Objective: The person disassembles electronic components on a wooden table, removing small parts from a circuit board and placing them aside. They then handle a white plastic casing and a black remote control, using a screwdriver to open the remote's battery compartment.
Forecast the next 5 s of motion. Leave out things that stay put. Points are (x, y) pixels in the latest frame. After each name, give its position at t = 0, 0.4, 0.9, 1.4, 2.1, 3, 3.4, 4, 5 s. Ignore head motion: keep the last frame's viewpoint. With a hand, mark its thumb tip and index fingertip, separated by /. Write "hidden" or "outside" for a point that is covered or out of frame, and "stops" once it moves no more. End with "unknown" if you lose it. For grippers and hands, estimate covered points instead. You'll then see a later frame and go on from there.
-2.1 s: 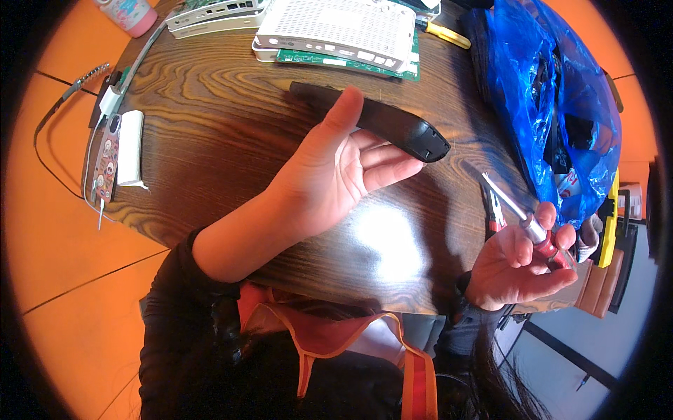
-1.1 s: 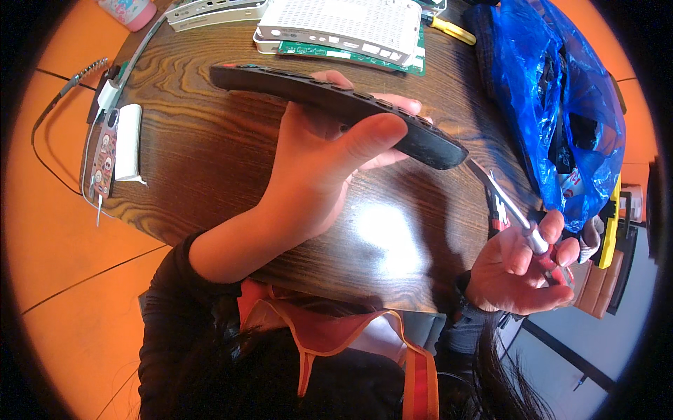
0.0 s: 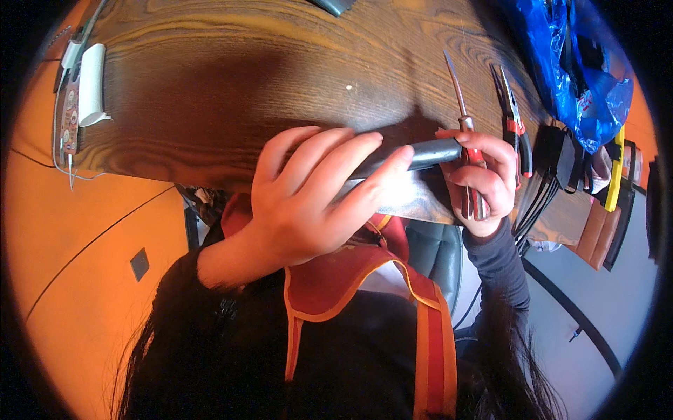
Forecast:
black remote control: (370, 167) (372, 165) (382, 164) (381, 168) (379, 168) (378, 172) (359, 174) (357, 173) (357, 167)
red-handled flathead screwdriver: (467, 131) (524, 180) (551, 186) (528, 148) (528, 153) (519, 189) (509, 196) (509, 200) (506, 179)
left hand: (370, 182)/(389, 147) (358, 188)/(398, 154) (383, 181)/(394, 152) (382, 179)/(397, 150) (381, 179)/(396, 151) (398, 184)/(395, 147) (401, 176)/(376, 141) (395, 182)/(377, 146) (373, 158)/(379, 151)
right hand: (429, 172)/(445, 172) (533, 228)/(568, 176) (635, 245)/(626, 228) (619, 137)/(602, 177) (624, 142)/(596, 180) (525, 235)/(572, 187) (536, 229)/(517, 183) (544, 215)/(511, 175) (545, 198)/(515, 166)

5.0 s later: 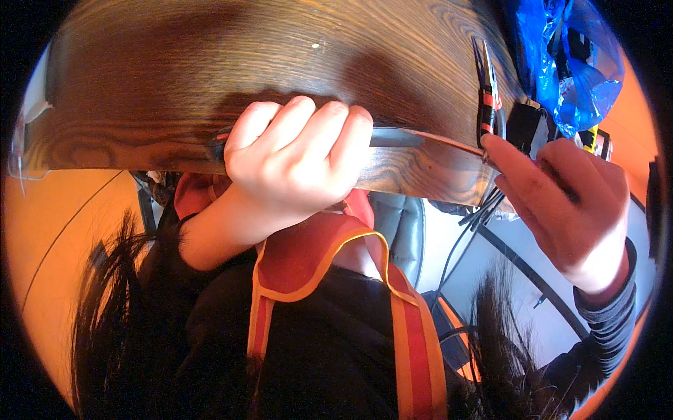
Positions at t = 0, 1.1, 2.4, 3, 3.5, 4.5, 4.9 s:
black remote control: (321, 136) (317, 142) (307, 105) (310, 111) (305, 109) (294, 110) (295, 108)
red-handled flathead screwdriver: (487, 156) (481, 175) (486, 162) (478, 162) (472, 156) (467, 156) (464, 155)
left hand: (339, 126)/(346, 118) (360, 155)/(371, 138) (347, 137)/(359, 117) (341, 141)/(355, 123) (337, 134)/(349, 122) (285, 132)/(251, 91) (281, 128)/(250, 87)
right hand: (526, 179)/(500, 144) (510, 207)/(492, 160) (510, 191)/(495, 146) (502, 191)/(484, 147) (488, 185)/(480, 139) (474, 176)/(466, 136) (479, 177)/(463, 138)

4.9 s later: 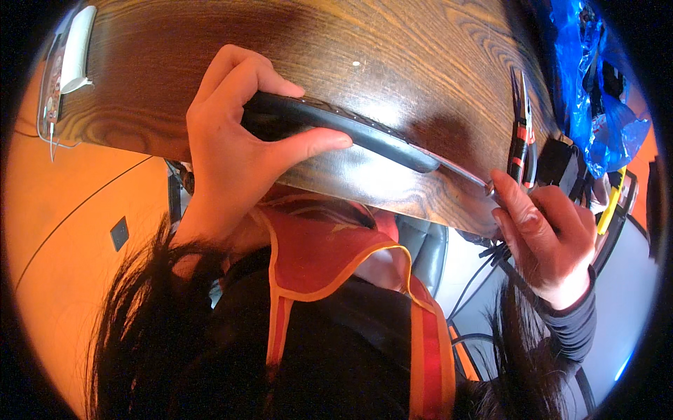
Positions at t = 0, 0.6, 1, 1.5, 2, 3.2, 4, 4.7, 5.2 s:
black remote control: (331, 123) (328, 120) (334, 123) (336, 120) (336, 123) (329, 110) (399, 55) outside outside
red-handled flathead screwdriver: (490, 189) (494, 189) (505, 182) (495, 190) (495, 203) (473, 169) (599, 172) (551, 71) (544, 87)
left hand: (316, 141)/(290, 98) (330, 138)/(295, 98) (337, 139)/(295, 101) (335, 136)/(294, 99) (327, 139)/(293, 101) (323, 116)/(274, 85) (372, 71)/(319, 21) unknown
right hand: (503, 212)/(490, 172) (533, 226)/(511, 180) (522, 204)/(507, 157) (494, 216)/(490, 180) (487, 225)/(494, 188) (479, 189)/(470, 158) (493, 160)/(550, 138) (472, 28)/(502, 38) (442, 52)/(484, 69)

